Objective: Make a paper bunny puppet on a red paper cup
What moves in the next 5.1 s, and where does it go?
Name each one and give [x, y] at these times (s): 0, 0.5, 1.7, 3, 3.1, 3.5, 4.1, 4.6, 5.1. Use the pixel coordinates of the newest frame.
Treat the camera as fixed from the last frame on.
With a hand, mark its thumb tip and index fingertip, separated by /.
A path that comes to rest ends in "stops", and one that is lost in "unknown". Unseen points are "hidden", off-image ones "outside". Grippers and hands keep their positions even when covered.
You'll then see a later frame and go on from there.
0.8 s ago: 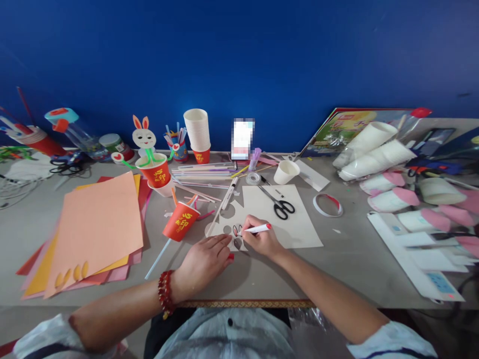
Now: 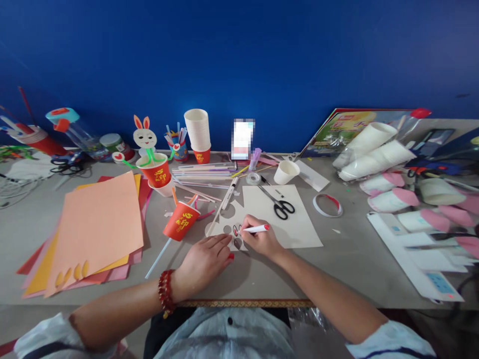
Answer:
white marker with red end: [255, 228] [255, 228] [262, 225] [262, 229] stops
right hand: [244, 230]/[244, 234] [244, 229]/[245, 233] [246, 226]/[249, 231] [250, 227]/[253, 233] stops

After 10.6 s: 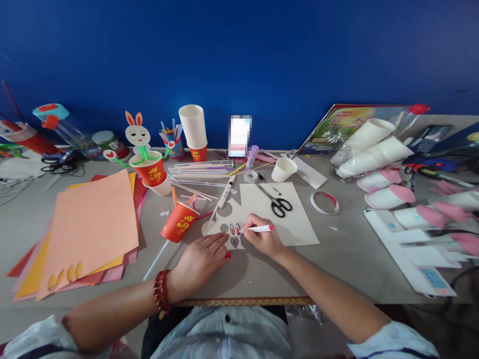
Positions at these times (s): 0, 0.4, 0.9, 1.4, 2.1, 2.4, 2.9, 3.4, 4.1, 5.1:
white marker with red end: [260, 228] [260, 230] [260, 229] [260, 227] [259, 228] [259, 227] [259, 227] [262, 227] [284, 238] [280, 287]
red marker cap: [228, 255] [228, 255] [228, 255] [228, 255] [228, 255] [228, 255] [228, 255] [228, 255] [227, 256] [241, 292]
left hand: [228, 254]/[227, 250] [228, 254]/[228, 249] [228, 254]/[228, 250] [228, 254]/[227, 250] [228, 254]/[228, 249] [228, 254]/[228, 249] [228, 254]/[228, 248] [227, 254]/[227, 248] [228, 254]/[230, 249] [241, 281]/[238, 288]
right hand: [247, 229]/[251, 235] [247, 229]/[251, 235] [247, 230]/[251, 235] [247, 227]/[250, 233] [246, 227]/[250, 232] [246, 226]/[250, 232] [247, 227]/[251, 232] [248, 227]/[252, 232] [265, 234]/[266, 237] [258, 274]/[258, 281]

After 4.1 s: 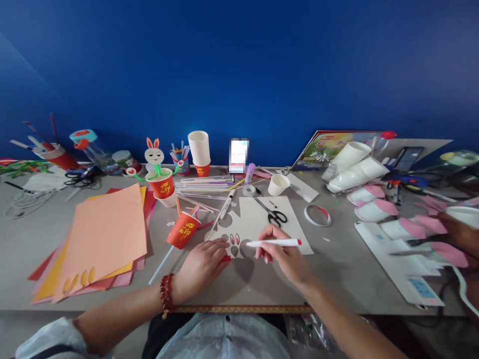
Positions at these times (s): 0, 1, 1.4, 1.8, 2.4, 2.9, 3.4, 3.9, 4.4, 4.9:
white marker with red end: [275, 242] [270, 282] [280, 290] [266, 265] [244, 255] [259, 218] [246, 202] [240, 191] [230, 188] [233, 194]
red marker cap: [227, 259] [237, 284] [245, 291] [237, 266] [226, 252] [245, 214] [233, 197] [236, 185] [230, 180] [231, 183]
left hand: [228, 260]/[230, 256] [239, 282]/[237, 290] [247, 289]/[244, 301] [237, 268]/[236, 272] [224, 249]/[223, 254] [227, 257]/[230, 259] [226, 259]/[229, 262] [225, 259]/[229, 262] [226, 258]/[230, 262] [224, 251]/[227, 249]
right hand: [260, 240]/[261, 243] [253, 275]/[254, 282] [262, 283]/[264, 292] [261, 260]/[262, 262] [257, 257]/[257, 266] [268, 223]/[259, 219] [249, 213]/[240, 205] [241, 204]/[240, 193] [229, 203]/[226, 194] [244, 246]/[240, 228]

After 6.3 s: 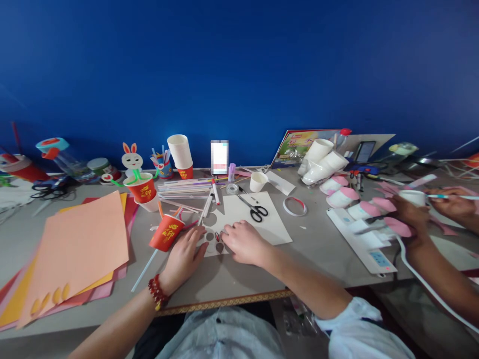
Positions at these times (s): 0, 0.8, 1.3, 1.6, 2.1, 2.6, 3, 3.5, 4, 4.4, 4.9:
white paper sheet with cutouts and drawn bunny ears: [242, 218] [242, 218] [242, 218] [242, 218] [242, 218] [242, 218] [242, 218] [242, 221] [243, 225] stops
left hand: [205, 243]/[208, 231] [206, 243]/[208, 229] [205, 242]/[208, 229] [204, 242]/[208, 229] [202, 241]/[208, 228] [199, 241]/[208, 229] [200, 240]/[209, 229] [204, 241]/[208, 229] [211, 242]/[218, 242] [218, 245]/[220, 244] [224, 243]/[226, 246]
right hand: [232, 250]/[227, 240] [231, 247]/[230, 242] [233, 247]/[231, 241] [229, 249]/[229, 242] [230, 251]/[228, 243] [230, 252]/[227, 243] [227, 249]/[227, 240] [226, 242]/[224, 241] [235, 253]/[228, 253] [232, 251]/[229, 252] [264, 217]/[262, 214]

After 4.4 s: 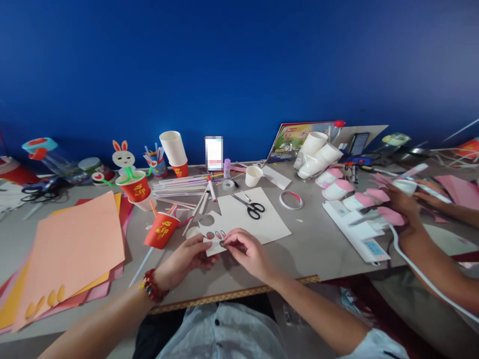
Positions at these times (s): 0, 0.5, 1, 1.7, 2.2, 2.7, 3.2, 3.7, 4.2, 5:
black-handled scissors: [251, 206] [251, 207] [252, 215] [263, 246] [247, 273] [244, 268] [239, 263] [231, 254] stops
left hand: [214, 241]/[217, 239] [220, 238]/[223, 242] [217, 231]/[214, 239] [220, 237]/[216, 242] [210, 231]/[212, 236] stops
right hand: [229, 246]/[226, 247] [260, 212]/[259, 209] [261, 220]/[259, 216] [267, 254]/[257, 256] [250, 276]/[242, 286] [246, 268]/[239, 281] [242, 263]/[234, 279] [234, 252]/[228, 267] stops

